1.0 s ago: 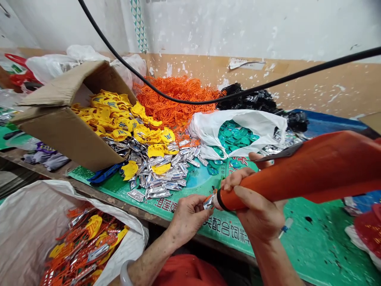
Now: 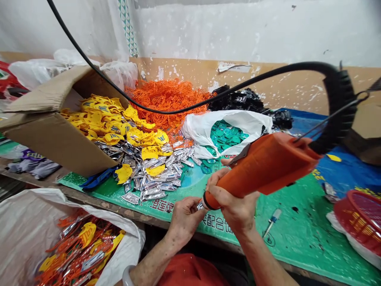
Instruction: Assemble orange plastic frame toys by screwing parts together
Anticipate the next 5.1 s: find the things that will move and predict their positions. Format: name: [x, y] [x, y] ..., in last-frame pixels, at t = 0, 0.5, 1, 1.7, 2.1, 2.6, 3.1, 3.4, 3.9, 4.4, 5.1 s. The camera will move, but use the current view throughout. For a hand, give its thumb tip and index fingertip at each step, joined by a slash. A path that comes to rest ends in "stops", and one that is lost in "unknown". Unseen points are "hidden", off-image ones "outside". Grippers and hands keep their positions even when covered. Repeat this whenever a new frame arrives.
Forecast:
orange electric screwdriver: [262, 169] [305, 155] [311, 147] [317, 138] stops
orange plastic toy frame: [201, 205] [203, 194] [183, 193] [189, 210] [173, 204] [172, 199] [187, 193] [191, 199] [200, 202] [200, 208] [204, 213]
silver plastic side piece: hidden hidden hidden hidden hidden [180, 174] [182, 193] [191, 205] [201, 218] [198, 227] [203, 235]
left hand: [207, 207]/[207, 211] [205, 209]/[204, 200] [184, 186]/[185, 188] [185, 193]/[187, 193] [164, 187]/[169, 191] [160, 186]/[169, 188] [178, 193]/[175, 180] [196, 210]/[203, 205] [199, 222]/[207, 212] [200, 231]/[202, 223] [201, 237]/[204, 229]
right hand: [211, 185]/[220, 188] [247, 163]/[262, 148] unknown

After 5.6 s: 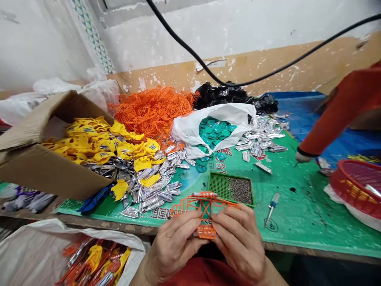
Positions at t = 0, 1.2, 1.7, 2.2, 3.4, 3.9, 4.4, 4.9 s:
orange electric screwdriver: [339, 114] [339, 114] [339, 114] hidden [234, 140] [234, 141] [237, 137] [263, 140]
orange plastic toy frame: [204, 214] [194, 215] [192, 223] [194, 216] [191, 205] [192, 205] [196, 211] [197, 212]
silver plastic side piece: [202, 234] [193, 230] [192, 226] [193, 218] [191, 202] [192, 202] [197, 206] [198, 207]
left hand: [199, 236]/[202, 225] [188, 231]/[198, 230] [197, 233]/[198, 243] [198, 227]/[197, 230] [195, 207]/[193, 207] [196, 207]/[194, 207] [200, 212]/[197, 209] [204, 209]/[203, 210]
right hand: [215, 231]/[210, 229] [199, 230]/[199, 237] [199, 224]/[197, 223] unknown

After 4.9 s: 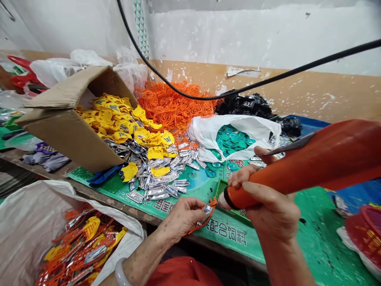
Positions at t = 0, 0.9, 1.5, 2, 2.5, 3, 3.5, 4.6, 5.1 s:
orange electric screwdriver: [307, 164] [299, 173] [299, 176] [298, 180] [302, 160] [271, 160] [267, 160] [303, 170] [285, 169]
orange plastic toy frame: [204, 214] [204, 215] [204, 216] [205, 218] [200, 210] [201, 205] [202, 207] stops
silver plastic side piece: [207, 211] [206, 210] [206, 209] [207, 211] [196, 204] [198, 200] [198, 202] [203, 202] [203, 201]
left hand: [213, 214]/[210, 215] [213, 214]/[207, 212] [211, 215]/[207, 212] [211, 218]/[209, 215] [203, 204]/[198, 202] [204, 203]/[198, 200] [204, 206]/[201, 202] [207, 206]/[208, 206] [208, 205]/[209, 206]
right hand: [246, 181]/[256, 155] [233, 189]/[248, 156] [231, 189]/[246, 157] [225, 193]/[239, 163] [245, 170]/[256, 158] [233, 167]/[239, 166] [232, 167]/[237, 168] [246, 184]/[258, 157] [230, 185]/[241, 158]

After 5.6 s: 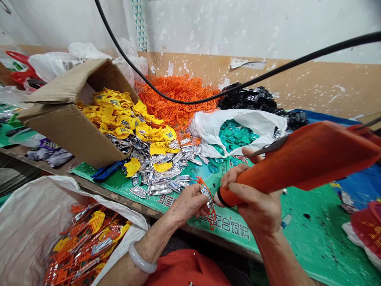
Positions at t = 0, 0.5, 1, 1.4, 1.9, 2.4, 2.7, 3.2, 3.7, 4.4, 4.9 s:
orange plastic toy frame: [208, 202] [208, 202] [209, 203] [209, 200] [212, 194] [198, 199] [187, 201] [188, 220] [180, 232] [169, 227] [182, 200]
silver plastic side piece: [207, 196] [206, 196] [207, 197] [207, 195] [205, 193] [188, 198] [177, 200] [177, 216] [172, 242] [164, 238] [185, 209]
yellow plastic hood piece: hidden hidden hidden hidden hidden hidden hidden hidden hidden [159, 166] [204, 189]
left hand: [212, 199]/[211, 199] [211, 200]/[211, 200] [213, 199]/[209, 203] [213, 196]/[210, 199] [203, 189]/[205, 185] [190, 203]/[192, 190] [187, 192]/[188, 188] [186, 211]/[190, 199] [172, 233]/[176, 210] [161, 211]/[165, 214] [169, 197]/[171, 200]
right hand: [230, 183]/[236, 181] [226, 184]/[235, 163] [219, 192]/[226, 181] [230, 187]/[241, 172] [270, 161]/[281, 157] unknown

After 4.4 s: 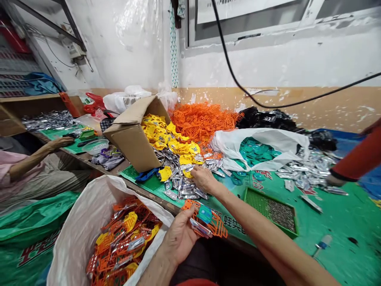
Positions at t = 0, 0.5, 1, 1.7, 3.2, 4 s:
orange plastic toy frame: [205, 219] [215, 198] [224, 237] [234, 204] [232, 214] [229, 249]
silver plastic side piece: [201, 228] [218, 205] [214, 229] hidden hidden [217, 244]
yellow plastic hood piece: [188, 172] [233, 193] [227, 210] [237, 208] [245, 218] [232, 218]
left hand: [197, 205]/[200, 209] [203, 194]/[205, 197] [214, 207]/[223, 201] [235, 224]/[241, 203] [242, 235]/[248, 220] [234, 217]/[238, 226]
right hand: [188, 176]/[188, 172] [239, 193]/[233, 187] [238, 208]/[228, 197] [230, 217]/[235, 193] [235, 233]/[240, 204] [233, 218]/[226, 211]

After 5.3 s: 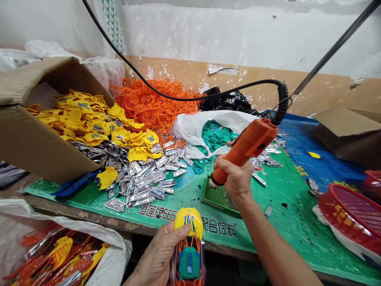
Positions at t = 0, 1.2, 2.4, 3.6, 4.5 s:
orange electric screwdriver: [245, 149] [243, 153] [277, 180] [273, 189] [253, 157]
orange plastic toy frame: [189, 258] [189, 257] [193, 262] [193, 266] [191, 256]
silver plastic side piece: [174, 262] [175, 262] [178, 272] hidden [176, 263]
right hand: [218, 158]/[221, 153] [215, 162]/[220, 155] [222, 195]/[237, 158] [205, 202]/[220, 166] [219, 165]/[225, 163]

